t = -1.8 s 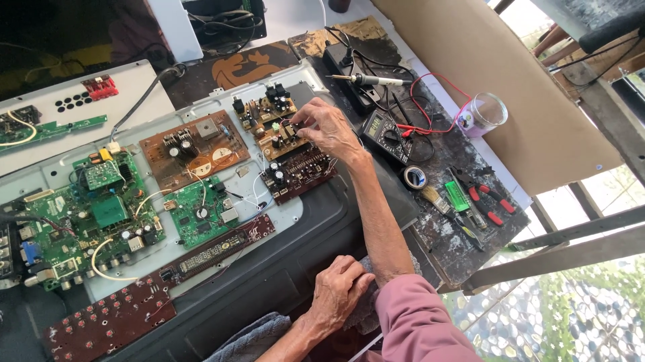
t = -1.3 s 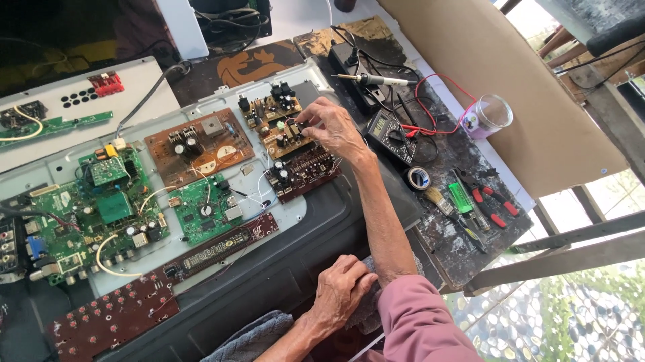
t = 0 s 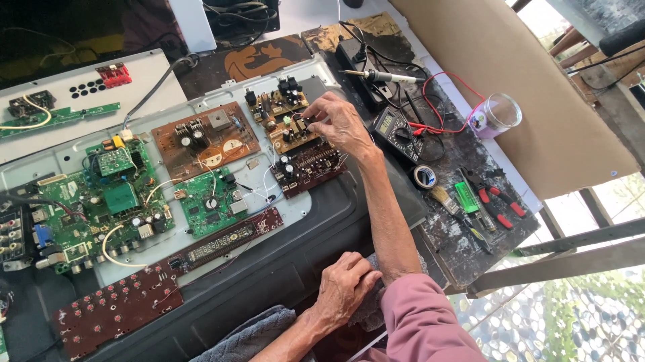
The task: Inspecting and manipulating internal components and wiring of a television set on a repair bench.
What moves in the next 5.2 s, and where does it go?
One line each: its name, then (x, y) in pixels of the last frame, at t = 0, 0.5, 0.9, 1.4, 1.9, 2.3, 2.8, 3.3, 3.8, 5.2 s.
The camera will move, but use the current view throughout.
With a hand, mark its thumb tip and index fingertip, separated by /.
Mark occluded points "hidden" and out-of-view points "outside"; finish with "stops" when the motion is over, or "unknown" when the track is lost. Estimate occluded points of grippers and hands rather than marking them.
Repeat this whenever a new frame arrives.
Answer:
thin white wire: hidden hidden hidden (344, 154) (344, 154) hidden hidden hidden (340, 128) (344, 125)
right hand: (310, 128)/(304, 119) (310, 128)/(304, 119) (308, 128)/(304, 119) (307, 125)/(299, 118) (306, 125)/(301, 116) (308, 125)/(301, 115) (307, 124)/(303, 116) (286, 141)/(284, 139) (267, 165)/(261, 155) (285, 157)/(282, 149)

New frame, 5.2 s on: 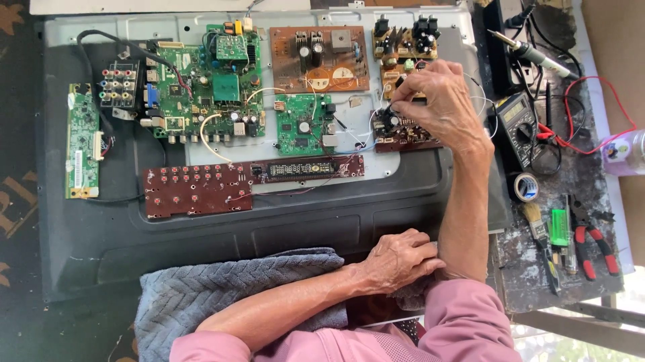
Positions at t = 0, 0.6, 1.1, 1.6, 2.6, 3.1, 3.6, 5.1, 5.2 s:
right hand: (396, 109)/(398, 99) (396, 105)/(398, 100) (395, 103)/(396, 106) (400, 103)/(398, 106) (399, 102)/(398, 107) (399, 102)/(397, 107) (389, 101)/(393, 98) (407, 99)/(406, 92) (402, 107)/(402, 98)

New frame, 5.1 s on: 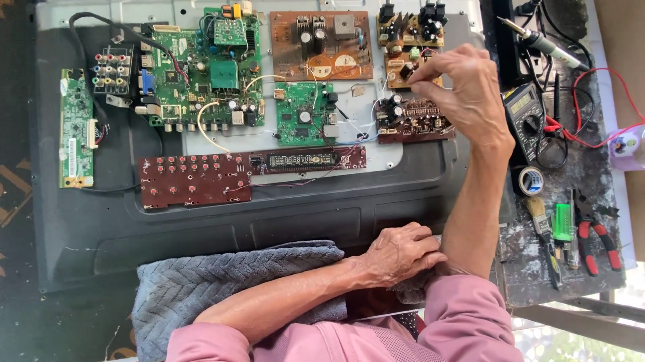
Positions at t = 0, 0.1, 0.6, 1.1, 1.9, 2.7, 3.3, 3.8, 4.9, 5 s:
thin white wire: (500, 96) (499, 94) (491, 90) (486, 87) (494, 89) (498, 93) (498, 95) (467, 120) (458, 120) (458, 120)
right hand: (411, 88)/(411, 80) (406, 97)/(407, 87) (400, 100)/(403, 90) (400, 94)/(406, 96) (399, 102)/(399, 93) (405, 106)/(406, 102) (406, 98)/(407, 87) (443, 84)/(443, 77) (441, 102)/(446, 97) (439, 102)/(447, 97)

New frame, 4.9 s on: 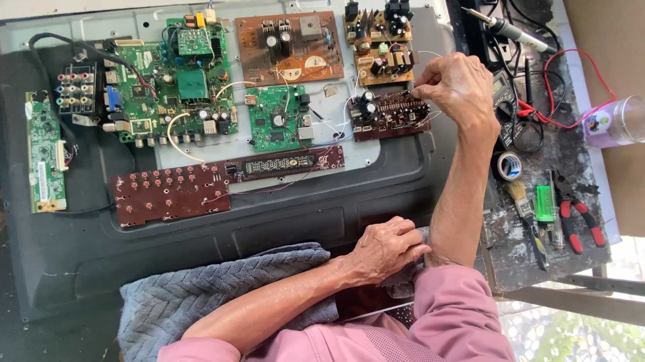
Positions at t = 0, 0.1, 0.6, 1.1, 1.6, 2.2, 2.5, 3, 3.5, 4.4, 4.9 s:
thin white wire: (433, 111) (433, 111) (435, 110) (437, 109) (453, 78) (453, 78) (453, 78) (453, 78) (440, 108) (443, 55) (443, 55)
right hand: (414, 94)/(418, 89) (412, 94)/(419, 89) (414, 88)/(422, 86) (410, 77)/(414, 77) (353, 138)/(350, 135) (345, 143)/(343, 141) (345, 141)/(344, 142) (369, 121)/(369, 117) (422, 95)/(426, 92) (414, 123)/(415, 122) (414, 123)/(414, 122)

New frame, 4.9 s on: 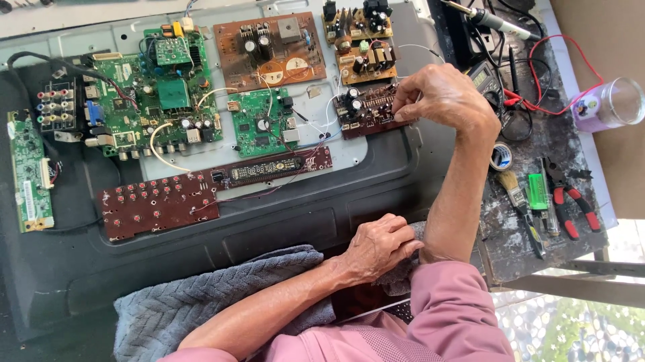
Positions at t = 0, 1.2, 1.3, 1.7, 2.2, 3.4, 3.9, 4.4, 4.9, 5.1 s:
thin white wire: (421, 48) (421, 48) (421, 48) (421, 48) (421, 48) (421, 48) (421, 48) (421, 48) (421, 48) (415, 71)
right hand: (399, 118)/(399, 117) (381, 127)/(375, 88) (381, 129)/(376, 88) (379, 129)/(372, 85) (378, 125)/(372, 86) (390, 84)/(389, 79) (385, 57)/(389, 59) (388, 35)/(394, 59) (426, 34)/(427, 34) (420, 49)/(419, 46)

